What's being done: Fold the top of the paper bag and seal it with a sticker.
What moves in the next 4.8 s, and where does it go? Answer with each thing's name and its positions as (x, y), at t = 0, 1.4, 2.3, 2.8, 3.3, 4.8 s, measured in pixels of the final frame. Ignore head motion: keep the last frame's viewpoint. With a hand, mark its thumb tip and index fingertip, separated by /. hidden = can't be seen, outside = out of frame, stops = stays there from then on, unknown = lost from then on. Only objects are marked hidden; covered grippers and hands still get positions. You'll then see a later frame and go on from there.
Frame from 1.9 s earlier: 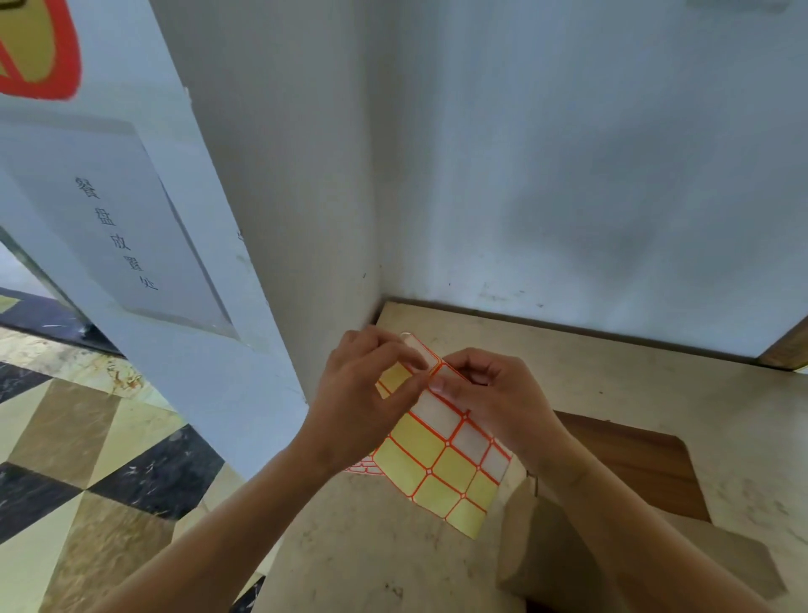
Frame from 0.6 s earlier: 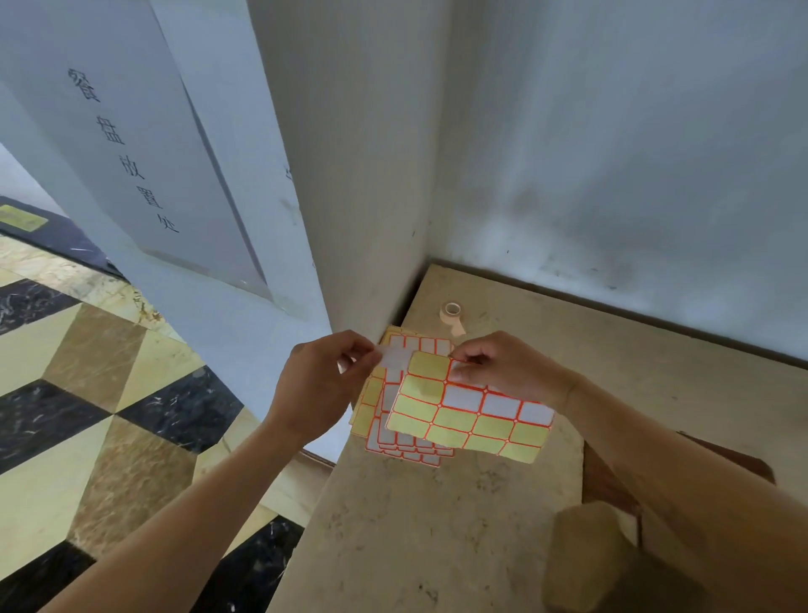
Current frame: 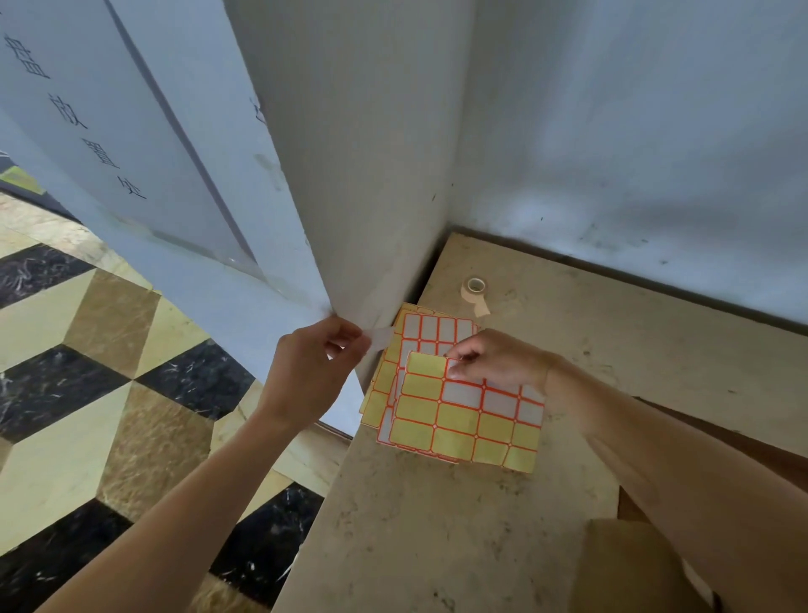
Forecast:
brown paper bag: (634, 571) (616, 550) (577, 574) (574, 584) (573, 587) (567, 586)
yellow sheet with two rows of red-bordered labels: (467, 415) (429, 397) stops
small white sticker: (377, 337) outside outside outside outside outside
left hand: (364, 338)/(365, 340) outside outside outside outside outside
right hand: (447, 372)/(440, 372) outside outside outside outside outside

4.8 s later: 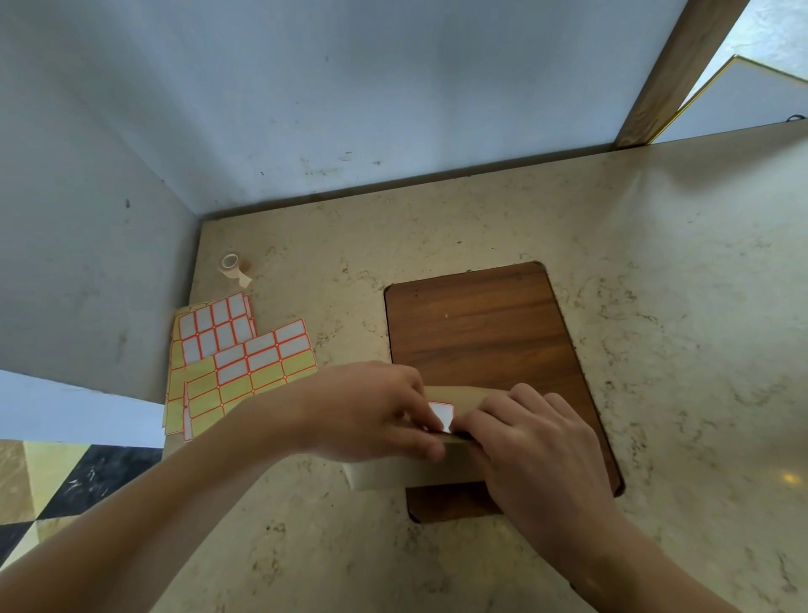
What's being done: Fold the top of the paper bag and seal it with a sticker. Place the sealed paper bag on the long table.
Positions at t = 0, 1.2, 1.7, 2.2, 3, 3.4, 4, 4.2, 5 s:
brown paper bag: (436, 452) (438, 455) (443, 458) (439, 466) (443, 462) (427, 451) outside outside hidden
left hand: (446, 446)/(450, 427) (423, 446)/(443, 395) (433, 439)/(456, 416) (358, 439)/(365, 419) (330, 409)/(331, 402) (288, 397)/(281, 394) outside outside unknown
right hand: (466, 456)/(460, 438) (475, 461)/(459, 449) (478, 450)/(459, 442) (526, 442)/(512, 424) (552, 406)/(550, 400) (546, 372)/(545, 359) (236, 502)/(230, 459) outside unknown

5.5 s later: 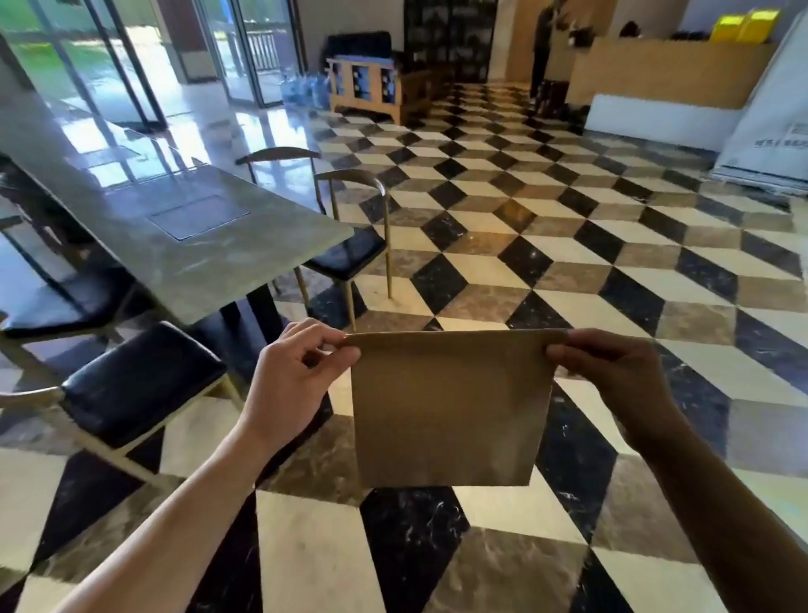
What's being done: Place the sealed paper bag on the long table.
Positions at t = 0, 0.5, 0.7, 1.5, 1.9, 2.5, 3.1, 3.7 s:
brown paper bag: (449, 407) (376, 377) (350, 366) (232, 258) (223, 228) (220, 191) (195, 188) (202, 197)
left hand: (354, 354)/(354, 347) (276, 365)/(275, 356) (253, 349)/(250, 341) (164, 250)/(161, 244) (159, 216)/(156, 213) (165, 185)/(161, 183) (154, 189)/(150, 184) (166, 200)/(163, 196)
right hand: (550, 351)/(542, 330) (430, 305)/(427, 297) (396, 293)/(392, 286) (273, 213)/(265, 203) (256, 188)/(251, 182) (243, 161)/(240, 154) (219, 165)/(215, 159) (222, 178)/(220, 177)

